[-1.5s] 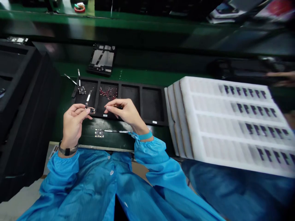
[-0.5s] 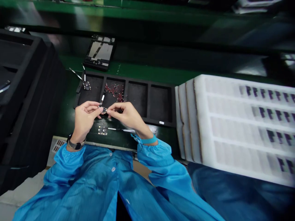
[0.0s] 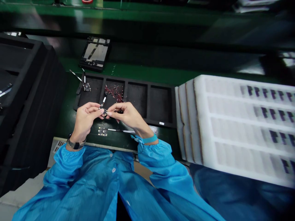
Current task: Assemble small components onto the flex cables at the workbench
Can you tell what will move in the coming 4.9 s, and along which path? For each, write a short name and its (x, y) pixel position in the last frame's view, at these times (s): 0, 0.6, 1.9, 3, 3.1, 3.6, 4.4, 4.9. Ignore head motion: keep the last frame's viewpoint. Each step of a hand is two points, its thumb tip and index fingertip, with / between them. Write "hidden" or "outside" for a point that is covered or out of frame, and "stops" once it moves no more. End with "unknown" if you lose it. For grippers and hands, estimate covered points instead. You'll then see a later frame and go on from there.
flex cable with small circuit board: (104, 109) (90, 43) (67, 56) (67, 56) (67, 56) hidden hidden hidden
flex cable with small circuit board: (111, 130) (111, 130) (109, 131) (97, 121) (95, 121) (101, 132) stops
left hand: (107, 110)/(100, 107) (87, 53)/(89, 49) (100, 133)/(102, 131) (93, 124)/(91, 117) (89, 126)/(87, 118) (98, 124)/(99, 120) (98, 122)/(102, 122) (100, 124)/(103, 123)
right hand: (105, 114)/(106, 115) (127, 94)/(124, 95) (115, 142)/(103, 139) (107, 124)/(104, 126) (107, 119)/(106, 122) (102, 123)/(102, 126) (98, 127)/(103, 128) (99, 128)/(103, 128)

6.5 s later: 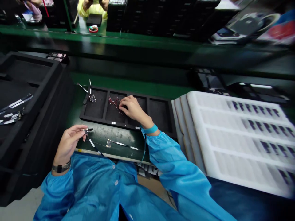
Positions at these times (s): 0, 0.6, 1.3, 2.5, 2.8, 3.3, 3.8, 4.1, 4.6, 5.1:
flex cable with small circuit board: (89, 139) (89, 138) (87, 139) (106, 113) (105, 115) (104, 116) (107, 112) (117, 76) hidden hidden
left hand: (87, 132)/(87, 127) (86, 130)/(86, 126) (83, 131)/(84, 126) (109, 117)/(101, 115) (108, 117)/(100, 116) (108, 119)/(100, 117) (109, 114)/(101, 113) (123, 76)/(126, 68) (175, 76)/(175, 77) (150, 84)/(151, 82)
right hand: (119, 108)/(118, 109) (110, 100)/(111, 100) (114, 98)/(114, 97) (108, 121)/(109, 126) (107, 122)/(108, 127) (106, 123)/(107, 124) (107, 120)/(107, 120) (143, 105)/(138, 105) (171, 147)/(163, 150) (127, 151)/(123, 150)

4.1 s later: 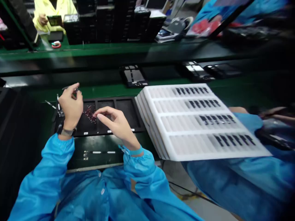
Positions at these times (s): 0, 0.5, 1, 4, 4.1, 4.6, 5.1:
flex cable with small circuit board: (98, 153) (98, 153) (98, 153) hidden (72, 151) (84, 134) (87, 134)
small black component: hidden hidden hidden (208, 70) (220, 78) (93, 120) (94, 122)
left hand: (80, 91)/(80, 84) (132, 78)/(133, 80) (102, 94)/(103, 93) unknown
right hand: (96, 115)/(94, 116) (136, 144)/(132, 149) (100, 160)/(97, 161) (200, 76)/(217, 69) (198, 87)/(213, 75) (86, 121)/(89, 121) (87, 124)/(89, 124)

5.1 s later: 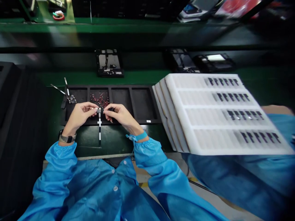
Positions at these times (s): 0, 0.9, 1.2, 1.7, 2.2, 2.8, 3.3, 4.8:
flex cable with small circuit board: (100, 123) (101, 127) (101, 127) (102, 127) (103, 124) (78, 91) (73, 91) (90, 101)
left hand: (99, 110)/(98, 108) (103, 115)/(103, 114) (104, 116)/(104, 115) (104, 114)/(103, 113) (102, 112)/(100, 110) (67, 96)/(65, 91) (71, 98)/(67, 94) (94, 106)/(87, 104)
right hand: (102, 112)/(103, 113) (102, 117)/(104, 118) (103, 118)/(104, 118) (103, 116)/(105, 117) (103, 107)/(108, 111) (106, 105)/(102, 104) (103, 103)/(102, 104) (97, 107)/(96, 110)

